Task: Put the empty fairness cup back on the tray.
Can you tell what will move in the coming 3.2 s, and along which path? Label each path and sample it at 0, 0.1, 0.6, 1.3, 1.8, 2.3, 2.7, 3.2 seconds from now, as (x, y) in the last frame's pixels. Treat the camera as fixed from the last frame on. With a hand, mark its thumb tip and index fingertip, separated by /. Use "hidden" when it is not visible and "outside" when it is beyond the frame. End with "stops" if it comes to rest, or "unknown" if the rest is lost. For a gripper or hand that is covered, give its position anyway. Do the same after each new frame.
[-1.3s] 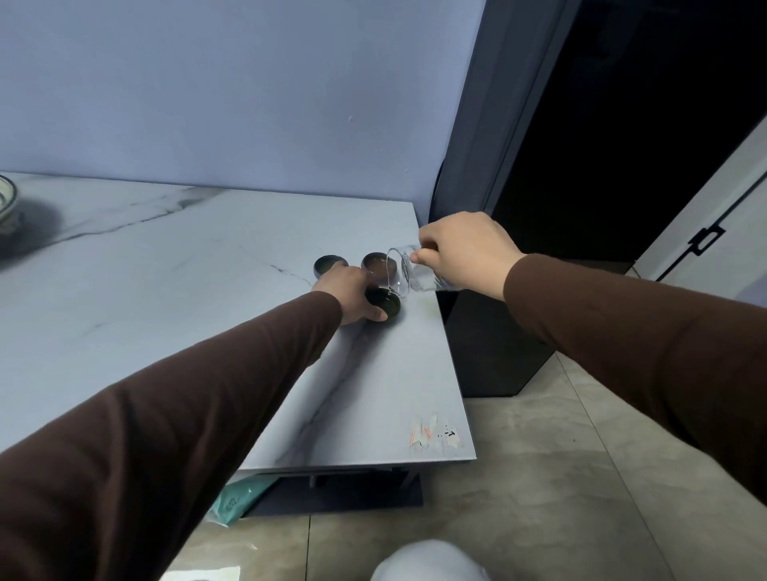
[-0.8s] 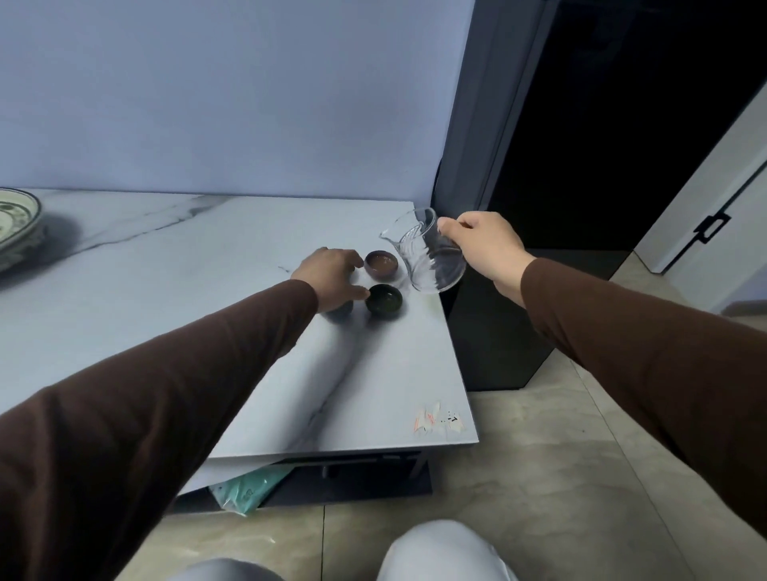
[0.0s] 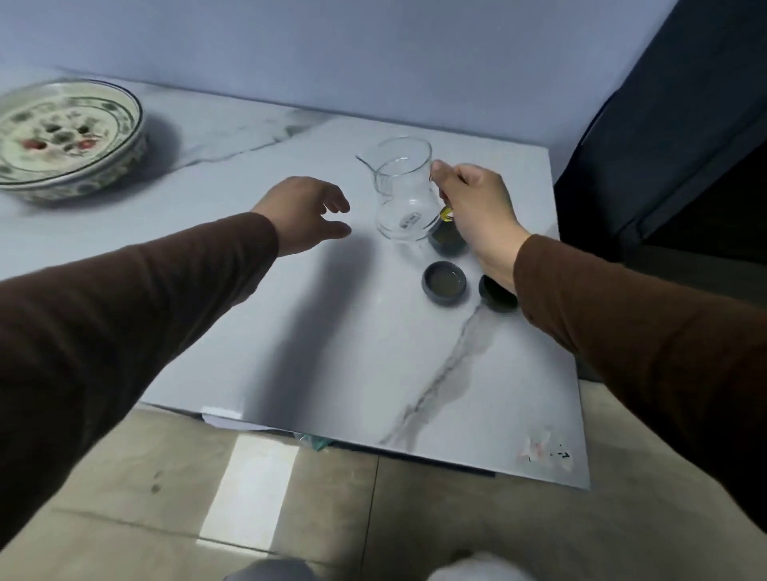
clear glass fairness cup: (404, 189) (389, 192) (173, 111) outside outside outside outside (20, 95)
left hand: (349, 228)/(345, 210) (331, 229)/(325, 211) (122, 188)/(133, 173) outside outside outside outside outside
right hand: (433, 162)/(447, 199) (418, 163)/(434, 199) (221, 89)/(252, 126) outside outside outside (21, 95)/(3, 108) (48, 92)/(39, 114)

